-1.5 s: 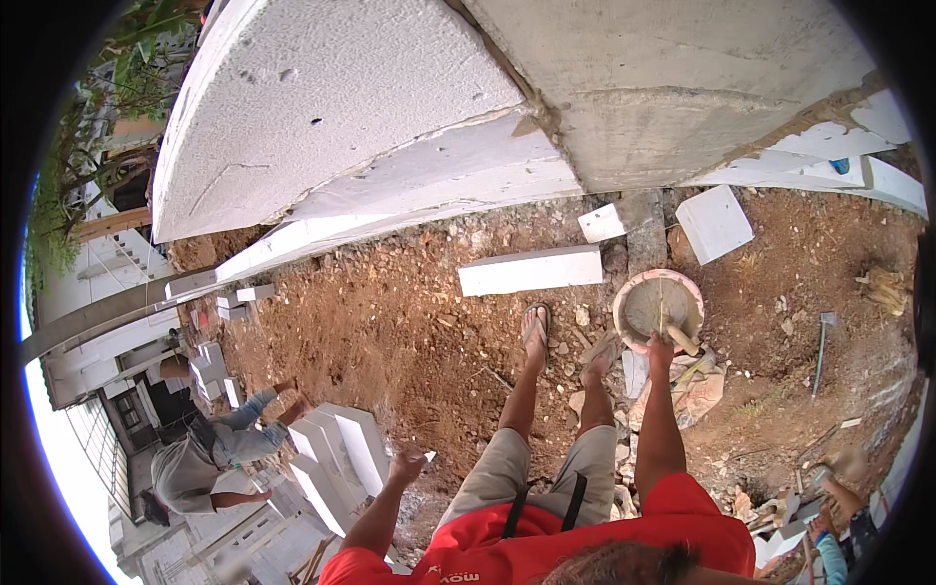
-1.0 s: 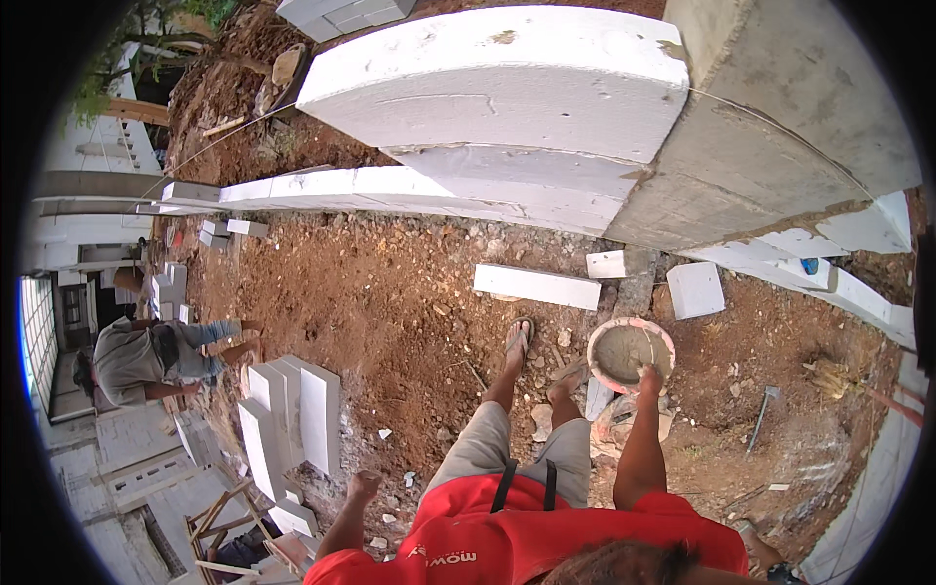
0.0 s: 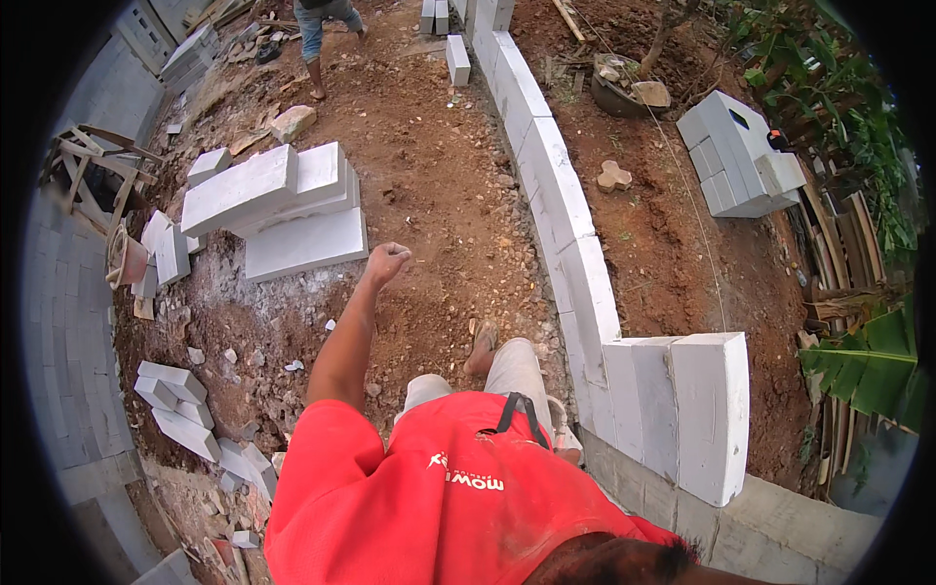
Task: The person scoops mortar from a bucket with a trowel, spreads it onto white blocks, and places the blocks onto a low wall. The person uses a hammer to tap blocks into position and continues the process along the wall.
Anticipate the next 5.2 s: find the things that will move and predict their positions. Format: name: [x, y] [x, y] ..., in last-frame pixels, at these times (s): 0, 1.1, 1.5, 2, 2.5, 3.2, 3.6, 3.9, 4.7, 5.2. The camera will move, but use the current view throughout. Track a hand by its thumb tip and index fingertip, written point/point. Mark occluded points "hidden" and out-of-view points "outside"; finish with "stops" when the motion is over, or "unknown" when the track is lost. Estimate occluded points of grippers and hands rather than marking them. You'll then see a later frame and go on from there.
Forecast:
pink mortar bucket: [563, 436] [552, 128] [524, 52] [517, 26] [514, 23] [514, 37] stops
trowel with wooden handle: [551, 202] [551, 202] [551, 202] [551, 202] [551, 202] [511, 57] [515, 47] [508, 38] [519, 21] outside
left hand: [407, 254]/[405, 254] [356, 246]/[351, 250] [385, 66]/[389, 64] [347, 99]/[346, 100] [439, 29]/[437, 34] [487, 39]/[486, 41] [483, 35]/[485, 36] [479, 37]/[479, 42] outside outside
right hand: [565, 432]/[561, 436] [599, 109]/[601, 113] [562, 40]/[566, 43] [542, 18]/[544, 20] [535, 15]/[533, 17] [507, 56]/[516, 64] [499, 42]/[502, 49] [500, 36]/[507, 46] [510, 20]/[510, 24] outside

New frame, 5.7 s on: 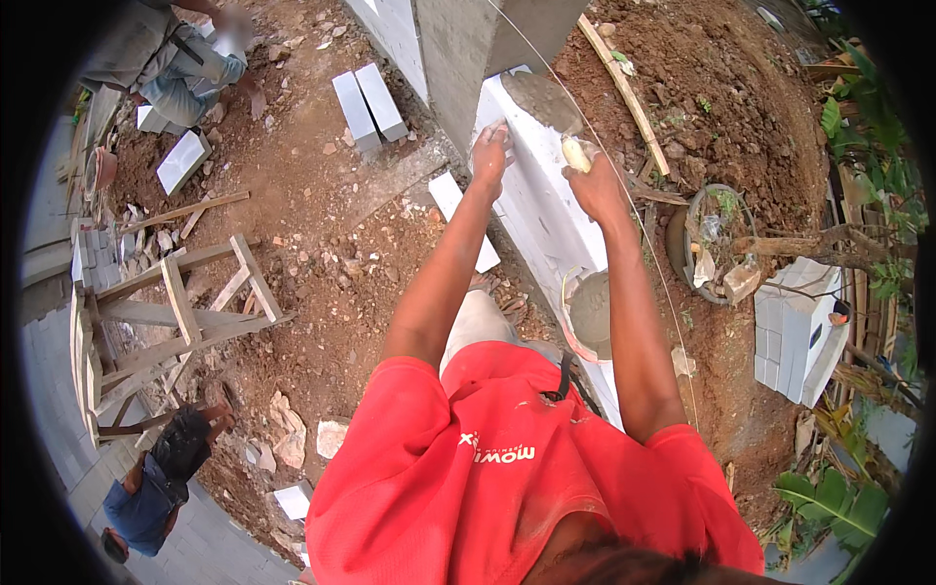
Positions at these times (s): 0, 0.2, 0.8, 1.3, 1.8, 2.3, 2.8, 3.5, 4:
trowel with wooden handle: [562, 127] [576, 151] [585, 210] [608, 254] [588, 325] [594, 341] [622, 252] [587, 191] [603, 201]
left hand: [504, 127]/[504, 120] [504, 128]/[503, 120] [510, 118]/[498, 114] [506, 124]/[486, 111] [488, 116]/[477, 109] [487, 117]/[474, 108] [508, 125]/[485, 113] [522, 129]/[499, 120] [525, 128]/[502, 118]
right hand: [567, 174]/[583, 168] [575, 199]/[592, 192] [588, 263]/[605, 236] [612, 309]/[627, 291] [586, 342]/[592, 345] [600, 381]/[593, 379] [631, 319]/[638, 303] [589, 239]/[604, 224] [602, 234]/[618, 232]

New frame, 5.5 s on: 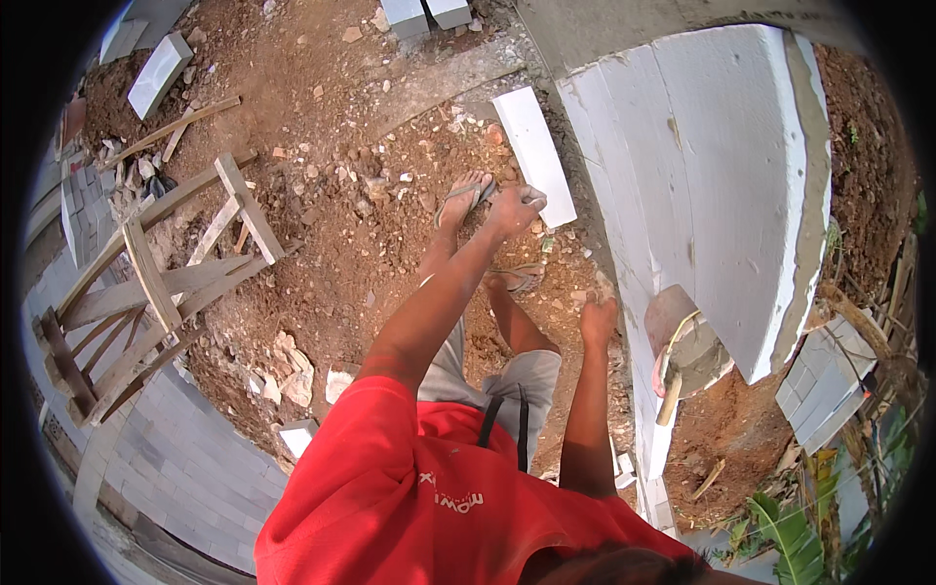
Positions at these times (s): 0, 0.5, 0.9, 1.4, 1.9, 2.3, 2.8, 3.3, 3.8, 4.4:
trowel with wooden handle: [674, 385] [674, 385] [674, 385] [674, 385] [668, 368] [684, 385] [668, 388] [682, 394] [617, 323] [587, 292]
long white block: [534, 154] [527, 139] [554, 194] [583, 227] [590, 247] [586, 255] [586, 256] [574, 249] stops
left hand: [540, 202]/[536, 201] [412, 215]/[412, 218] [520, 156]/[496, 129] [575, 213]/[560, 186] [574, 239]/[585, 198] [557, 244]/[587, 208] [549, 238]/[583, 213] [538, 225]/[575, 203] [542, 230]/[578, 208] [537, 234]/[576, 207]
right hand: [591, 289]/[600, 283] [511, 142]/[553, 121] [542, 238]/[581, 218] [617, 348]/[611, 348] [667, 368]/[664, 385] [668, 393]/[672, 394] [668, 391]/[658, 392] [666, 415]/[658, 413] [604, 361]/[608, 345] [575, 308]/[588, 301]

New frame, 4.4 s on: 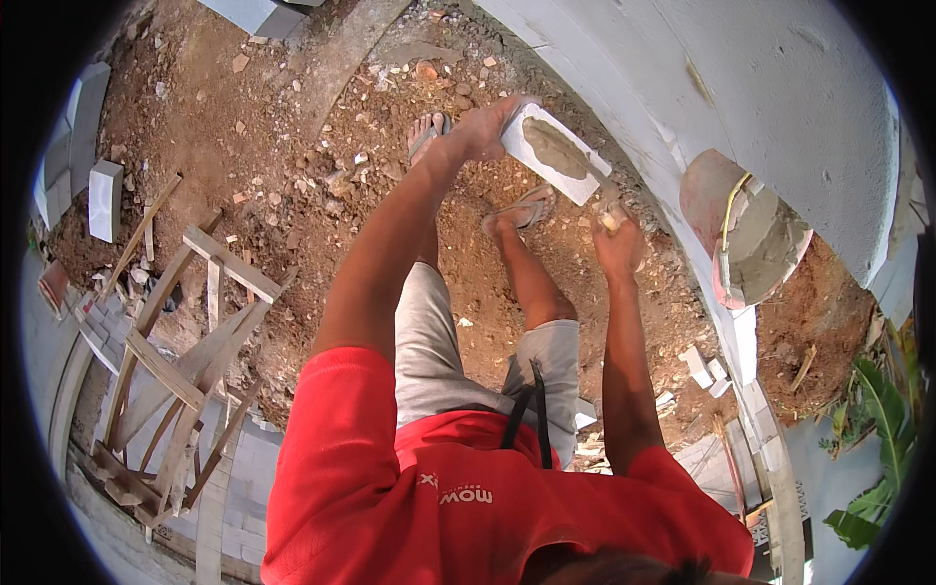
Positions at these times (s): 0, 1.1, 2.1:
trowel with wooden handle: [600, 199] [601, 230] [747, 285]
right hand: [591, 223]/[605, 210] [607, 249]/[605, 265] [637, 289]/[628, 285]

